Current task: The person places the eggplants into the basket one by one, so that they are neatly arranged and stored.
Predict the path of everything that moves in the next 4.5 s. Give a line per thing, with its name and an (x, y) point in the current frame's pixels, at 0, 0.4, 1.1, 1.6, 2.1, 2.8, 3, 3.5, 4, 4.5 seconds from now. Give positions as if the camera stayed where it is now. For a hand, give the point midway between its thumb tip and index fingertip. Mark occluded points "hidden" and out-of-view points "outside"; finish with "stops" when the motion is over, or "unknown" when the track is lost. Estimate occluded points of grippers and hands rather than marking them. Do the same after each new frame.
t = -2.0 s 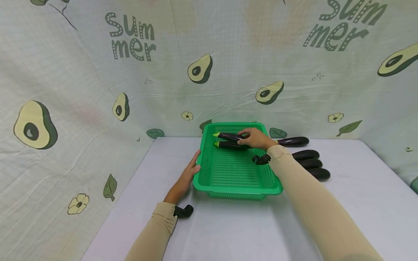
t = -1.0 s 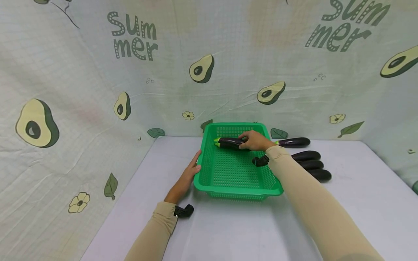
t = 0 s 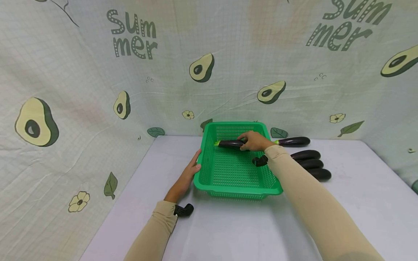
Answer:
dark purple eggplant with green stem: (233, 144) (233, 146) (233, 147) (233, 147) (234, 154) (236, 149) stops
right hand: (240, 145) (240, 146) (242, 146) (242, 146) (243, 144) (246, 138) (250, 136) (264, 138) (275, 141) (283, 145)

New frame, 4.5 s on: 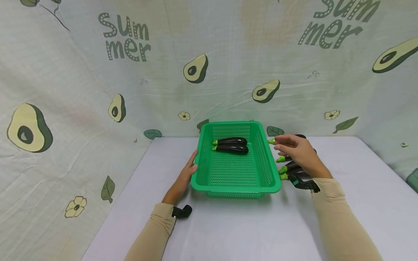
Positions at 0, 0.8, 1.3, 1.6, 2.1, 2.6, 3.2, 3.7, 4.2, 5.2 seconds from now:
dark purple eggplant with green stem: (301, 175) (301, 175) (301, 175) (301, 175) (301, 175) (301, 175) (308, 175) (307, 174) (305, 172) (306, 162)
right hand: (278, 143) (304, 153) (318, 158) (326, 160) (331, 164) (327, 168) (322, 171) (319, 173) (321, 172) (321, 167)

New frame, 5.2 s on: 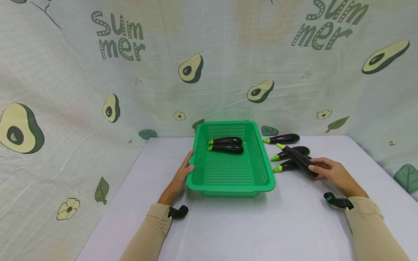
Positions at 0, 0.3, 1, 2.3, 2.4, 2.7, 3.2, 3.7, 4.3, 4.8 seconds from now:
dark purple eggplant with green stem: (298, 159) (298, 158) (298, 154) (295, 153) (295, 153) (294, 151) (293, 149) (292, 148) (289, 143) (278, 143)
right hand: (314, 165) (314, 165) (311, 160) (305, 158) (305, 157) (304, 156) (303, 154) (302, 152) (299, 147) (288, 147)

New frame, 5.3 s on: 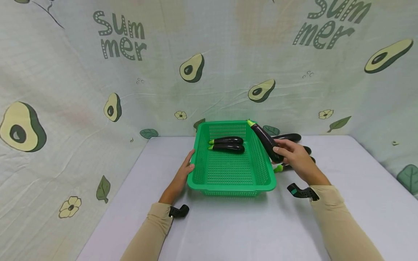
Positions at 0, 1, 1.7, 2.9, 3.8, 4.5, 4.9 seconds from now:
dark purple eggplant with green stem: (266, 141) (260, 137) (255, 133) (242, 132) (233, 134) (229, 137) (228, 139)
right hand: (276, 145) (269, 141) (264, 135) (249, 132) (239, 134) (236, 137) (236, 138)

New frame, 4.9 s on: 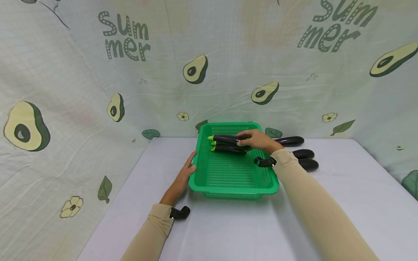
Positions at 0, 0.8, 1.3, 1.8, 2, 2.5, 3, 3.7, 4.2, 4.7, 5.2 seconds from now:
dark purple eggplant with green stem: (231, 141) (230, 143) (229, 147) (229, 148) (229, 149) (229, 150) (229, 153) (230, 157) stops
right hand: (238, 140) (238, 143) (237, 146) (237, 147) (237, 148) (238, 150) (239, 150) (239, 141) (255, 131) (274, 134) (283, 144)

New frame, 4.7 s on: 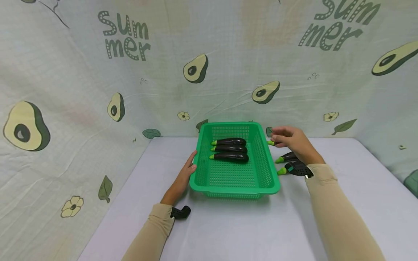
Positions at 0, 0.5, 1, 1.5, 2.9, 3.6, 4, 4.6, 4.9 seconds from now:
right hand: (275, 133) (284, 144) (291, 147) (301, 150) (322, 159) (316, 163) stops

